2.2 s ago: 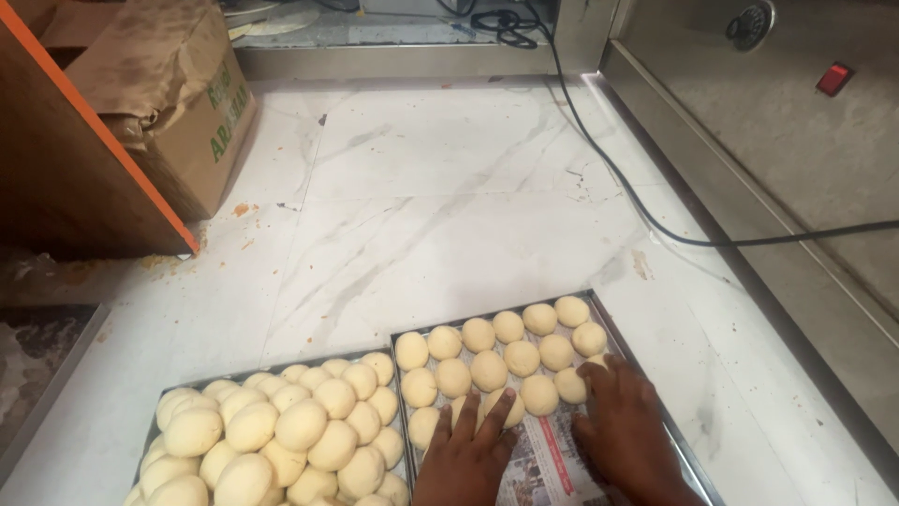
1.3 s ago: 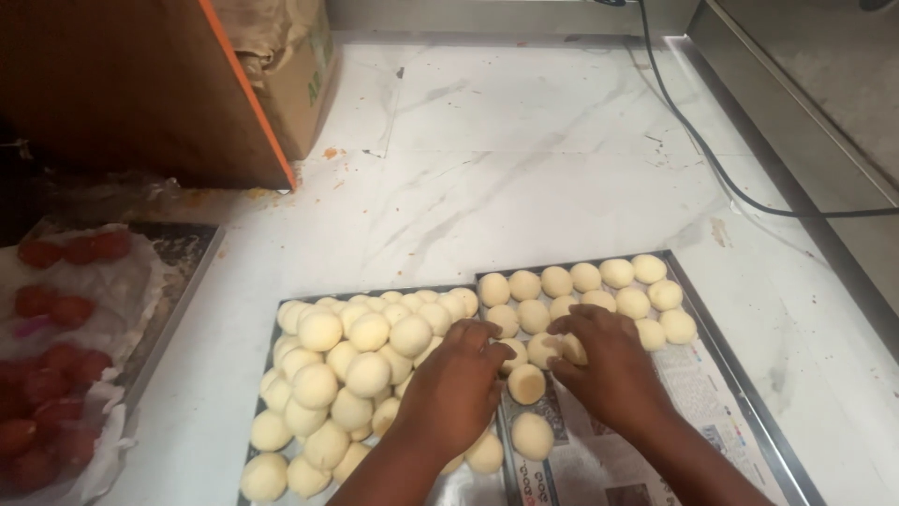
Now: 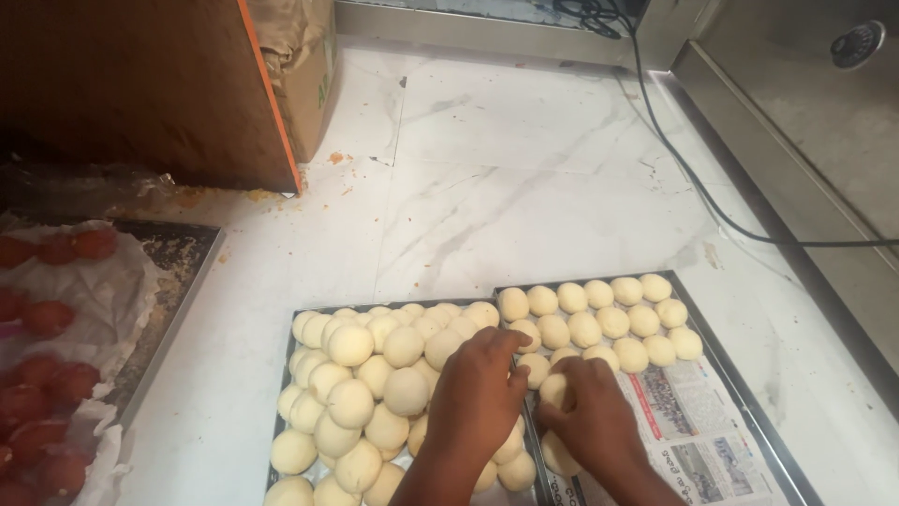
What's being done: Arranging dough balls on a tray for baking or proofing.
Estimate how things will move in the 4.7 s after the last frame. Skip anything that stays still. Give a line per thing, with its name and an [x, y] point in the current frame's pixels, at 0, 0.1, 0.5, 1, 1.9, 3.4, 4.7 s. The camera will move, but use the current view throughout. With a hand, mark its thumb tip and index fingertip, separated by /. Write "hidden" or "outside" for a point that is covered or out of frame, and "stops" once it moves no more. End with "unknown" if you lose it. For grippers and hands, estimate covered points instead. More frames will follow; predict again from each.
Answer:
pale dough ball: [555, 389] [559, 378] [540, 305] [533, 308] hidden hidden hidden
pale dough ball: [559, 453] [559, 453] [559, 453] [559, 453] [555, 452] [575, 306] [577, 307]
left hand: [524, 370]/[522, 345] [528, 376]/[526, 349] [541, 402]/[528, 350] [556, 413]/[540, 353] [533, 343]/[536, 321] [533, 344]/[561, 291] [546, 360]/[541, 339]
right hand: [543, 412]/[558, 372] [546, 399]/[566, 363] [525, 332]/[550, 306] [517, 323]/[542, 307] [562, 435]/[562, 393] [577, 328]/[582, 288] [591, 372]/[597, 330]

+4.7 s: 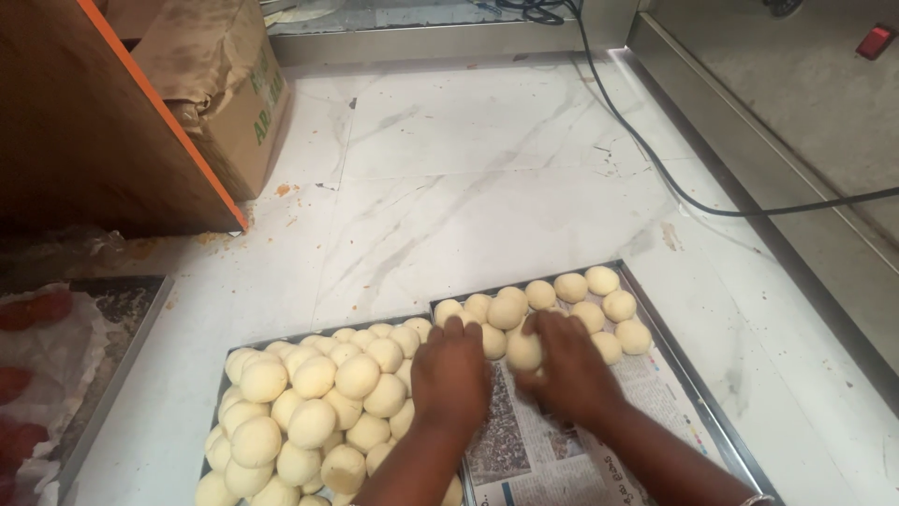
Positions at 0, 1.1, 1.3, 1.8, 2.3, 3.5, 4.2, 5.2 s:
pale dough ball: [504, 312] [513, 300] [504, 306] [501, 313] [495, 310] [495, 310] [473, 325] [500, 310]
pale dough ball: [524, 349] [537, 299] [537, 299] [530, 304] [540, 299] [537, 306] [503, 319] [536, 302]
pale dough ball: [545, 362] [545, 362] [545, 362] [545, 362] [545, 362] [545, 362] [545, 362] [572, 351]
left hand: [479, 371]/[472, 349] [498, 331]/[505, 291] [490, 330]/[495, 291] [488, 330]/[501, 293] [478, 351]/[480, 287] [471, 348]/[468, 309] [483, 347]/[471, 307] [542, 404]/[526, 366]
right hand: [522, 379]/[527, 335] [545, 322]/[540, 283] [544, 320]/[535, 282] [529, 324]/[532, 287] [536, 319]/[541, 280] [537, 325]/[539, 289] [504, 343]/[492, 304] [579, 374]/[568, 337]

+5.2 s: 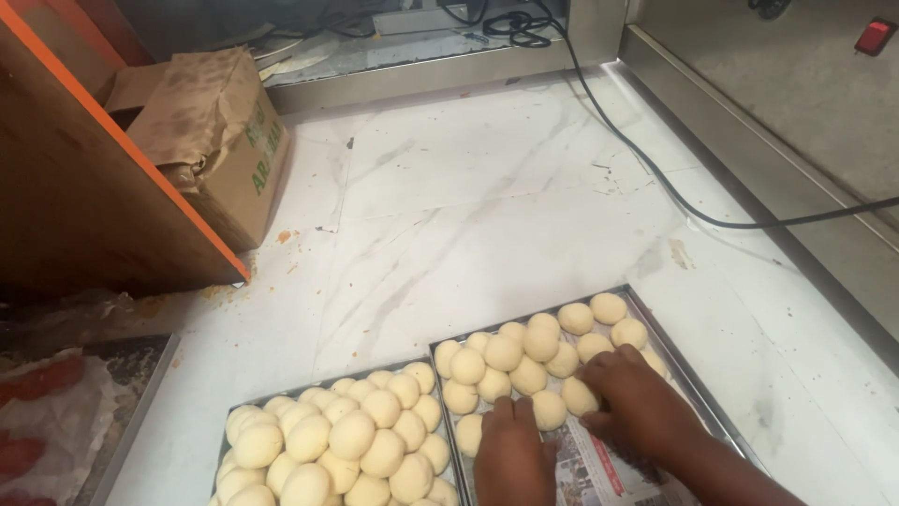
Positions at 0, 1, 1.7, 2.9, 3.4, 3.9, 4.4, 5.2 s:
pale dough ball: [579, 395] [568, 329] [573, 324] stops
pale dough ball: [596, 400] [596, 400] [596, 400] [612, 376] [643, 356] [640, 355] [641, 352] [529, 415]
left hand: [554, 452]/[533, 411] [547, 426]/[551, 400] [545, 417]/[550, 399] [608, 345]/[599, 301] [612, 341]/[605, 306] [614, 343]/[598, 305] [615, 366]/[601, 304] unknown
right hand: [590, 418]/[575, 376] [568, 354]/[569, 311] [586, 351]/[598, 308] [624, 395]/[615, 354] [646, 375]/[650, 343] [641, 371]/[650, 341] [646, 375]/[651, 336] [521, 443]/[531, 397]

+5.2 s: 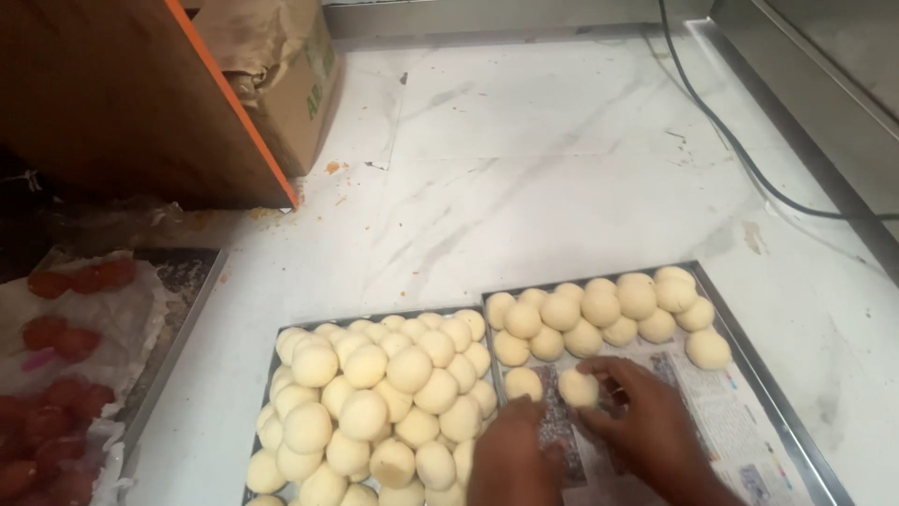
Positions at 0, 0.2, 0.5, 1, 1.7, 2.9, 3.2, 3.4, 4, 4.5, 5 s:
pale dough ball: [579, 388] [564, 383] [558, 380] stops
pale dough ball: [707, 349] [707, 349] [707, 349] [707, 349] [709, 357] [600, 377] stops
pale dough ball: hidden hidden hidden hidden hidden hidden hidden hidden [468, 488] [461, 490] [501, 480]
right hand: [570, 414]/[584, 371] [566, 409]/[576, 369] [573, 406]/[573, 375] [596, 399]/[595, 367] [702, 381]/[722, 340] [601, 400]/[623, 371] [606, 412]/[618, 374] [614, 419]/[620, 376] [614, 427]/[617, 390] [458, 505]/[475, 438] [499, 500]/[509, 441]

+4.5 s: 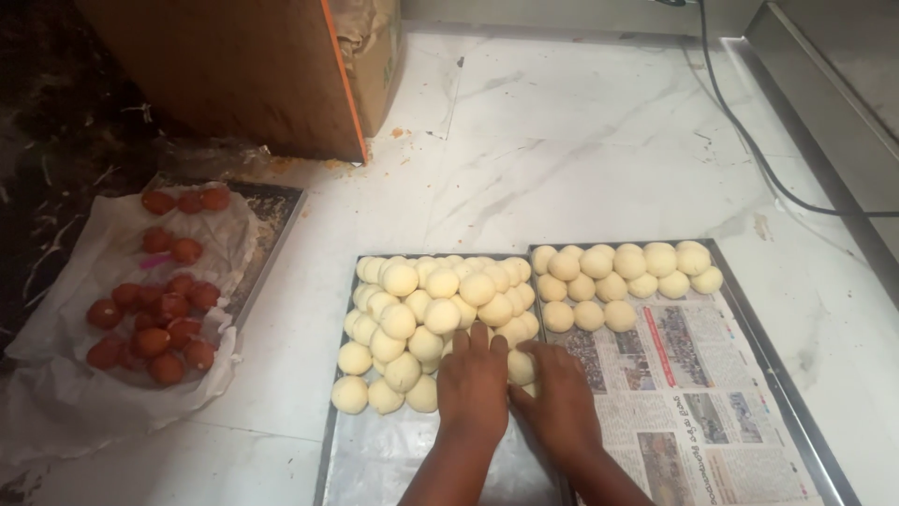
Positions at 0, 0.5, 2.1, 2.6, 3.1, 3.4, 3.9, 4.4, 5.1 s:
pale dough ball: [520, 367] [552, 363] hidden hidden [654, 304] stops
pale dough ball: hidden [521, 365] hidden hidden [639, 335] [684, 325] [677, 312] [673, 313] [682, 310]
left hand: [497, 386]/[495, 352] [525, 386]/[520, 347] unknown
right hand: [509, 389]/[526, 341] [543, 385]/[553, 345] unknown

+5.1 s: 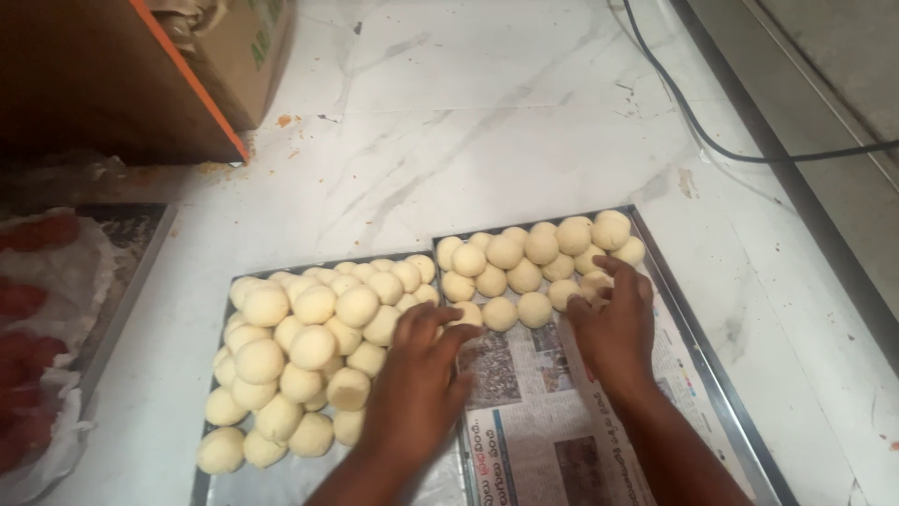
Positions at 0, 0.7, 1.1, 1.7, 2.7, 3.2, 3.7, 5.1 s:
pale dough ball: [348, 389] [361, 380] [369, 374] [366, 374] [630, 293] [629, 271] stops
pale dough ball: hidden hidden [312, 369] [270, 347] hidden hidden [367, 354] [434, 376]
left hand: [470, 383]/[474, 329] [334, 389]/[341, 363] [319, 385]/[298, 362] [270, 368]/[258, 329] unknown
right hand: [573, 302]/[598, 263] [376, 389]/[383, 349] [349, 408]/[363, 352] [348, 398]/[379, 363] [609, 304]/[641, 283] [626, 290]/[651, 264] [631, 306]/[662, 272] [517, 393]/[532, 333]

